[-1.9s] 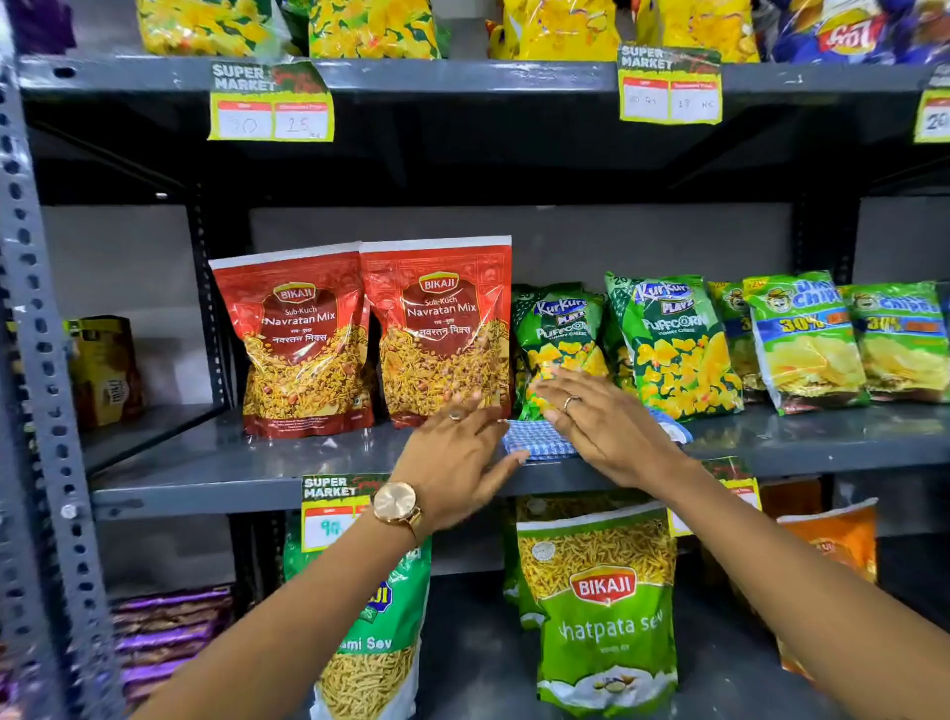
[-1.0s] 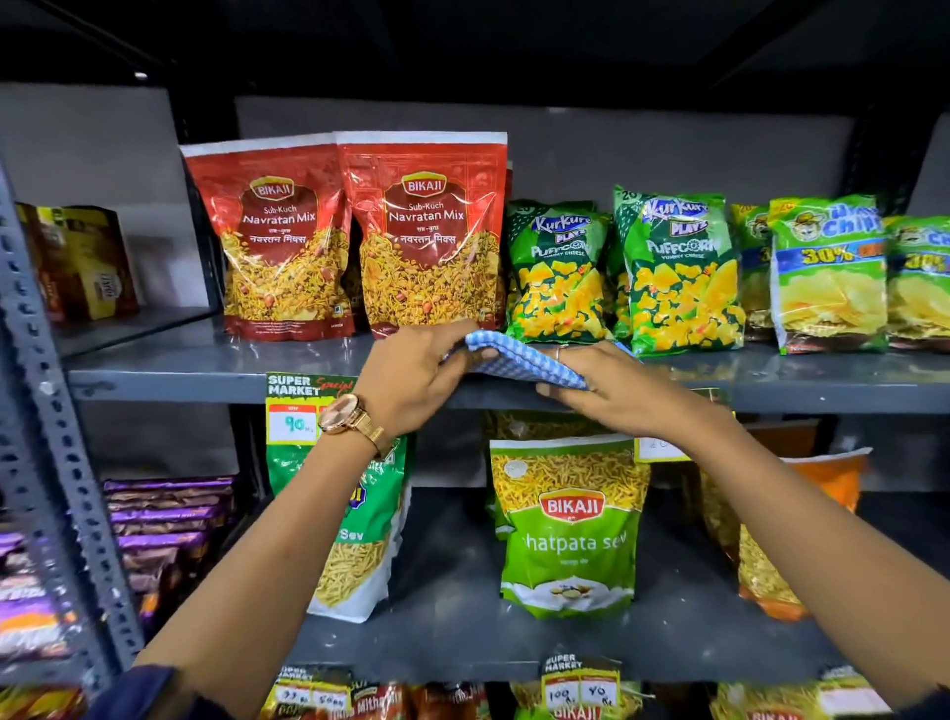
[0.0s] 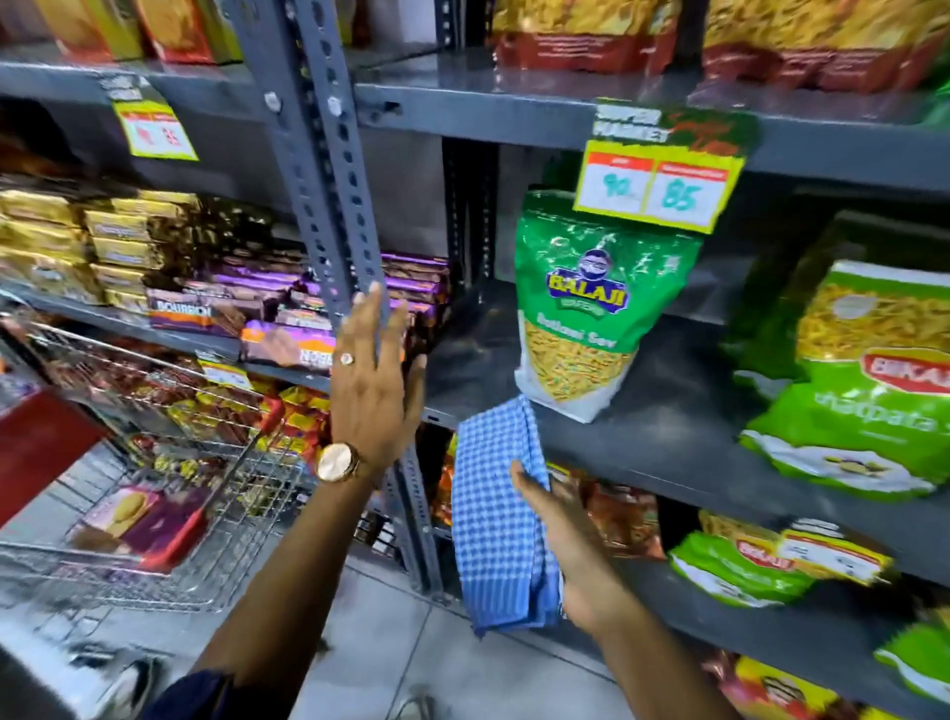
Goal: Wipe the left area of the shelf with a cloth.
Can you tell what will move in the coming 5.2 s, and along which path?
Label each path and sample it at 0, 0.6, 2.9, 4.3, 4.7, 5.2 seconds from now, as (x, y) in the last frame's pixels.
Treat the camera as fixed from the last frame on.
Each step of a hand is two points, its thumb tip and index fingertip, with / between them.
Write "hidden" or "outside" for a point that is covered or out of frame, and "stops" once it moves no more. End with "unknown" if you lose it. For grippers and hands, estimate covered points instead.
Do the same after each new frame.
blue and white checked cloth: (502, 512) (481, 387) (509, 315) (495, 347) (483, 365) (467, 412)
left hand: (417, 349)/(398, 303) (409, 299)/(364, 242) (407, 302)/(363, 246) (394, 285)/(347, 234) (406, 297)/(363, 242) (404, 296)/(362, 241)
right hand: (504, 472)/(486, 473) (448, 398)/(465, 394) (484, 298)/(493, 302) (461, 325)/(471, 312) (441, 358)/(438, 341) (427, 398)/(431, 391)

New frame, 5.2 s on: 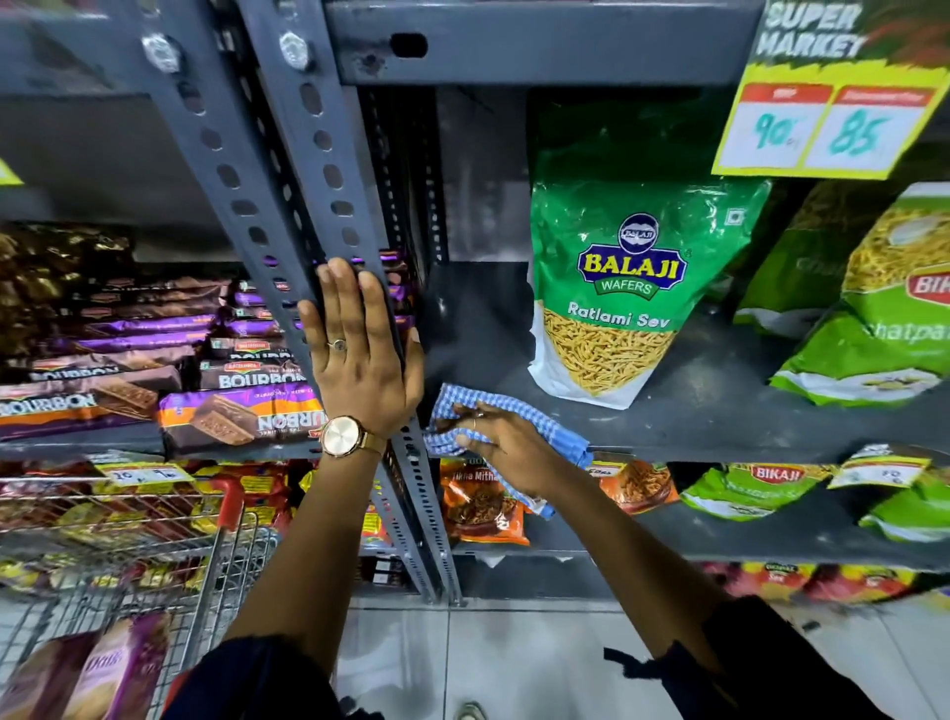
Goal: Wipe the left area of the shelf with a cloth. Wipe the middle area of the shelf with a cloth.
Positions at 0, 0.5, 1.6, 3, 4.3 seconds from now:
blue and white checked cloth: (508, 438) (599, 483) (732, 394) (686, 307) (728, 374)
left hand: (409, 323)/(357, 268) (460, 346)/(411, 296) (554, 409)/(530, 388) (543, 378)/(521, 360) (533, 379)/(517, 358)
right hand: (458, 437)/(451, 424) (593, 431)/(582, 459) (694, 379)/(696, 358) (644, 284)/(638, 287) (702, 337)/(689, 342)

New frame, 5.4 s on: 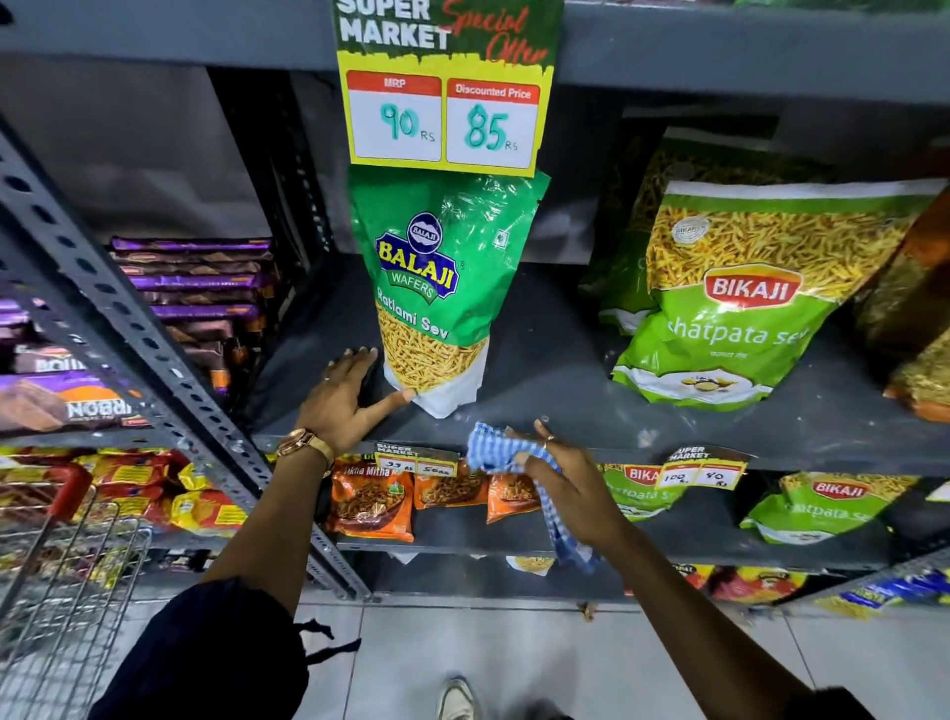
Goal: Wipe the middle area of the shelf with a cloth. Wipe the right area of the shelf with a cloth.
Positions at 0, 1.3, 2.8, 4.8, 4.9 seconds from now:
blue and white checked cloth: (527, 482) (571, 440) (857, 463) hidden (783, 308)
left hand: (405, 391)/(372, 346) (343, 391)/(357, 372) (648, 409)/(624, 394) unknown
right hand: (518, 456)/(502, 445) (558, 403)/(563, 419) (830, 449)/(790, 425) unknown

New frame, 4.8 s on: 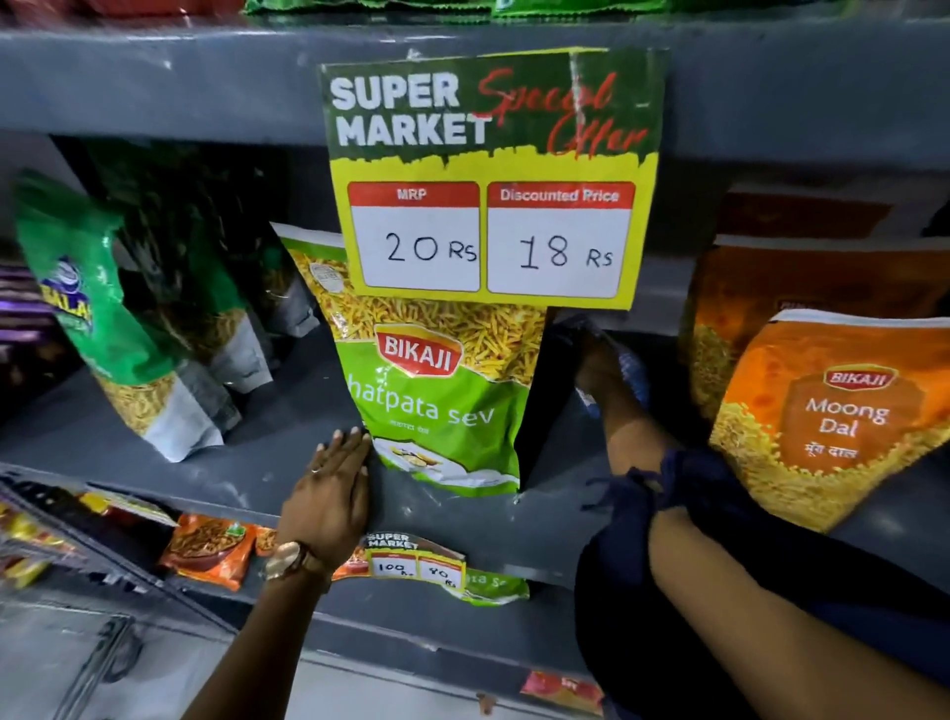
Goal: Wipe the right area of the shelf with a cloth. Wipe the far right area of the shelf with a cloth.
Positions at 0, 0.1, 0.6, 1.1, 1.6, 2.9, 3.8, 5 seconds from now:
blue and white checked cloth: hidden (609, 375) (623, 487) (600, 562) (585, 553) (568, 568) (662, 627) (934, 655)

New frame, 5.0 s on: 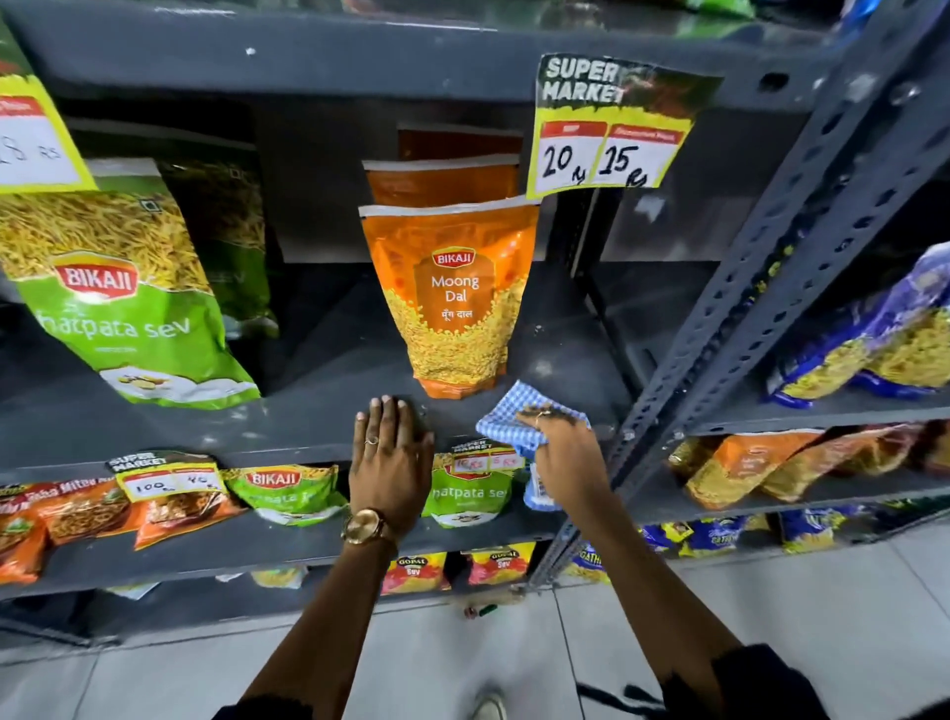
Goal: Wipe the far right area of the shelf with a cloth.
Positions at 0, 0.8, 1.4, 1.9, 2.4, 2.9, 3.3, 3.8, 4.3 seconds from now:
blue and white checked cloth: (531, 434) (565, 388) (581, 341) (554, 303) (566, 363) (557, 356) (568, 393) (581, 455) (571, 429)
left hand: (426, 437)/(398, 417) (475, 438)/(472, 412) stops
right hand: (547, 443)/(519, 412) (591, 381)/(600, 356) (577, 334)/(590, 327) (543, 303)/(538, 286) (556, 355)/(540, 340) (570, 330)/(560, 314) (555, 397)/(521, 365) (576, 456)/(535, 428) (561, 432)/(529, 397)

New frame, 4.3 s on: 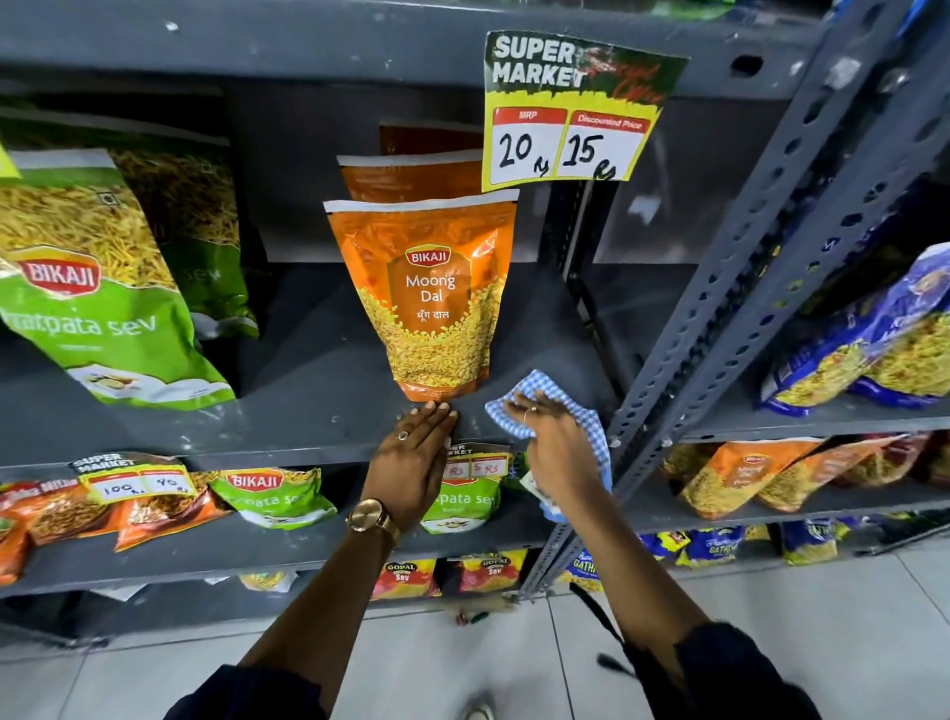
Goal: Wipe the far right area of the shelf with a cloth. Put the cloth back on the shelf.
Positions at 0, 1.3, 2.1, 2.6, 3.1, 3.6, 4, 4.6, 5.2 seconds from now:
blue and white checked cloth: (552, 435) (353, 469) (186, 471) (20, 490) outside outside outside outside outside
left hand: (446, 442)/(451, 416) (256, 446)/(267, 426) (5, 463)/(32, 438) outside outside outside outside outside outside
right hand: (542, 438)/(510, 402) (358, 471)/(325, 435) (162, 458)/(164, 438) outside outside outside outside outside outside

